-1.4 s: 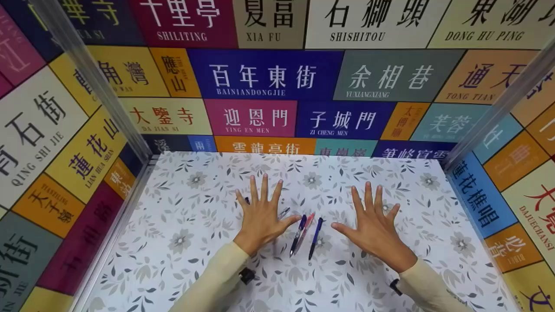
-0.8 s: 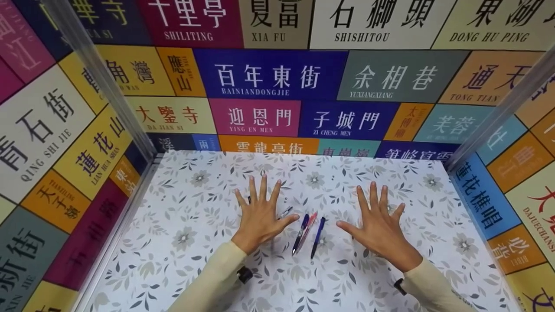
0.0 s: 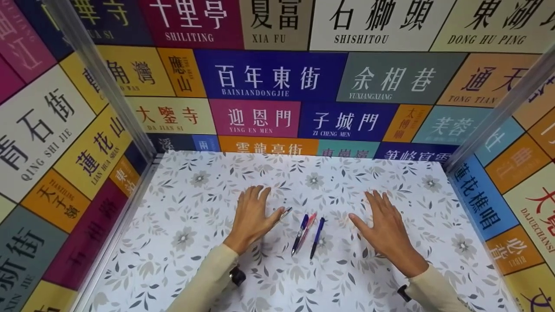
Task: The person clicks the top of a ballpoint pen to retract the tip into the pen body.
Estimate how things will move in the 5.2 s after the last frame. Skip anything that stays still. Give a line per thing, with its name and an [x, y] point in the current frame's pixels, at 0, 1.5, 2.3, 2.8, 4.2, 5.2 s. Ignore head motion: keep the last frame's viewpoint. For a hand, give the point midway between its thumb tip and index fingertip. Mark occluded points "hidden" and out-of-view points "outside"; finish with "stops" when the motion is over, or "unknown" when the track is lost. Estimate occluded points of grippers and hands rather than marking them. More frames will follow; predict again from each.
left hand: [282, 194] [260, 206] [258, 210] [260, 210] [259, 214] [261, 217]
right hand: [364, 199] [377, 210] [383, 214] stops

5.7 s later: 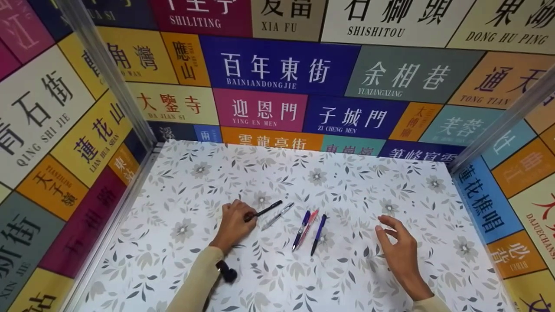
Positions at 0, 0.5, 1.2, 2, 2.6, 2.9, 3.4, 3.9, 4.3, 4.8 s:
black ballpoint pen: [264, 211] [262, 209] [274, 209] [287, 213] [296, 215] [303, 219] [311, 221] [318, 222] stops
left hand: [263, 211] [262, 211] [273, 211] [284, 215] [294, 217] [298, 220] [306, 224] [312, 225] stops
right hand: [383, 217] [382, 217] [380, 218] [370, 217] [360, 221] [357, 221] [353, 220] [348, 217] [345, 216] [343, 214]

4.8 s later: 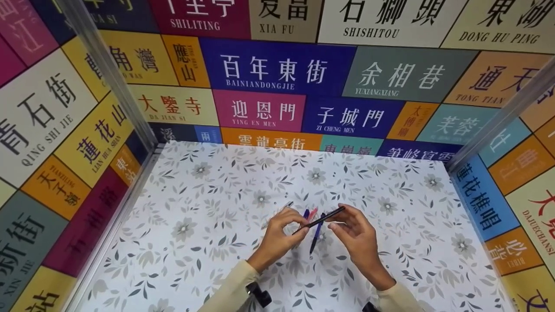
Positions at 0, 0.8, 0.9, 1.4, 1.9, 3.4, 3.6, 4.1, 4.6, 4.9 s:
black ballpoint pen: [319, 220] [320, 219] [320, 219] [319, 221] [320, 226] [323, 232] [325, 232] [327, 232] [327, 234] [326, 237]
left hand: [314, 223] [316, 224] [317, 225] [319, 227] [324, 232] [329, 239] [330, 239] [331, 241] stops

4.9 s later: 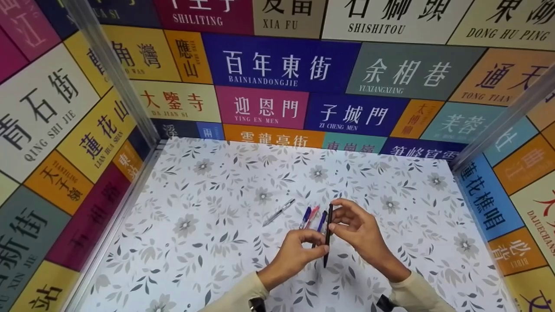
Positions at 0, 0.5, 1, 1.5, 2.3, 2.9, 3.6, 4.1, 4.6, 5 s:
black ballpoint pen: [328, 235] [328, 238] [328, 236] [329, 236] [328, 235] [325, 235] [301, 226] [285, 220] [272, 215] [263, 212]
left hand: [333, 242] [334, 243] [334, 242] [334, 241] [333, 241] [329, 241] [305, 231] [289, 222] [276, 217] [267, 214]
right hand: [335, 211] [334, 213] [337, 211] [337, 211] [336, 211] [337, 211] [342, 211] [354, 211] [372, 212] [380, 214]

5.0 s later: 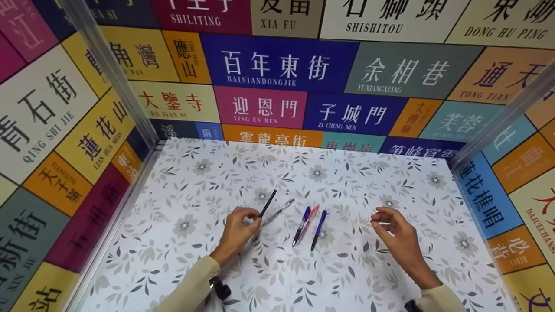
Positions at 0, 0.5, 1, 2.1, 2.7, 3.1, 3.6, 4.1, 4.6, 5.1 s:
left hand: [267, 214] [260, 212] [258, 211] [257, 207] [256, 204] [261, 201] [275, 208] [282, 211] [286, 212] [287, 212]
right hand: [379, 213] [381, 215] [381, 216] [382, 218] [382, 220] [382, 222] [379, 223] stops

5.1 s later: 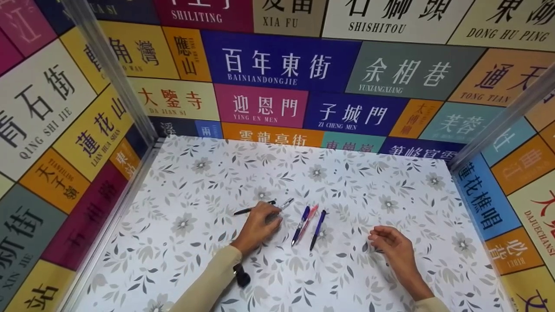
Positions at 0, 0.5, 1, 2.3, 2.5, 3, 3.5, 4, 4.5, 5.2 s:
clear white ballpoint pen: [279, 210] [279, 210] [278, 210] [280, 212] [284, 211] [290, 213] [299, 217] [309, 220] [318, 222] [323, 224]
left hand: [286, 211] [285, 211] [284, 210] [280, 212] [283, 212] [290, 214] [298, 218] [309, 221] [316, 224] [321, 226]
right hand: [378, 228] [378, 229] [378, 230] [377, 230] [377, 227] [375, 225] [368, 223] [360, 219] [351, 216] [346, 212]

